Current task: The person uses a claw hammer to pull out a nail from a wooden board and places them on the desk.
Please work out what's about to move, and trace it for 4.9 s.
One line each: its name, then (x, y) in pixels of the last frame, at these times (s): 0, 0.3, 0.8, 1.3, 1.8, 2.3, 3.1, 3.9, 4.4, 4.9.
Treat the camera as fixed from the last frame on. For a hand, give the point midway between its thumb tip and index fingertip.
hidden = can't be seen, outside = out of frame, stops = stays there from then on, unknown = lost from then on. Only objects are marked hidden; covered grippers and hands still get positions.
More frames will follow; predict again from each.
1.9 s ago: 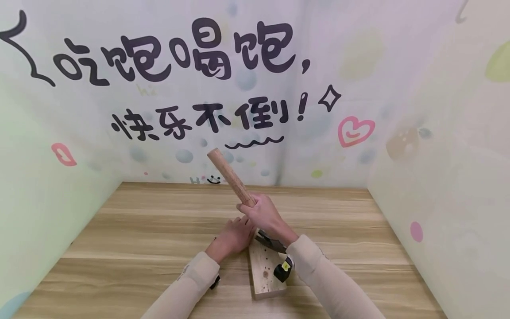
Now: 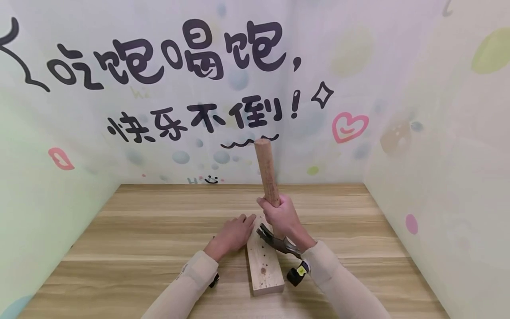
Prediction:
claw hammer with wooden handle: (272, 197) (276, 198) (286, 197) (290, 194) (290, 192) (291, 191) (289, 193) (286, 200) (281, 205) (278, 206)
thin metal nail: hidden hidden (262, 234) (262, 233) (262, 230) (262, 229) (257, 229) (250, 226) (237, 228) (228, 237)
left hand: (254, 220) (254, 220) (253, 220) (253, 218) (256, 222) (262, 229) (260, 234) (252, 228) (237, 230) (217, 227)
right hand: (259, 204) (263, 204) (271, 203) (273, 200) (273, 197) (274, 198) (272, 199) (270, 205) (266, 210) (263, 211)

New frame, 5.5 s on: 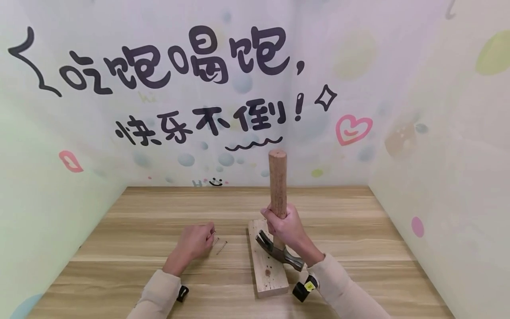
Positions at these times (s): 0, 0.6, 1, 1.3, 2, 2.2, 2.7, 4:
claw hammer with wooden handle: (279, 209) (280, 210) (281, 210) (281, 210) (282, 210) (283, 211) (283, 210) (315, 214)
left hand: (211, 234) (211, 238) (210, 239) (210, 240) (211, 240) (217, 235) (248, 223) (263, 221)
right hand: (264, 216) (264, 217) (264, 217) (265, 217) (267, 218) (267, 218) (267, 217) (300, 215)

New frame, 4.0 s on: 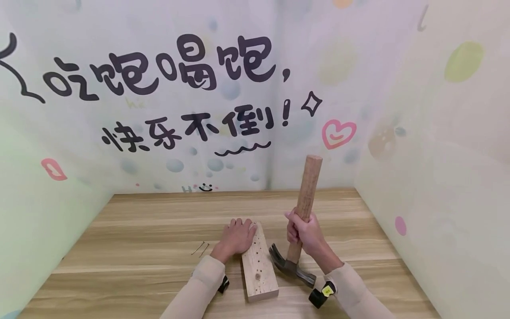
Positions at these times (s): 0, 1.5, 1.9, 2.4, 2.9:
claw hammer with wooden handle: (303, 216) (300, 224) (299, 230) (299, 234) (298, 235)
right hand: (288, 218) (293, 210) (294, 209) (296, 219) (300, 220)

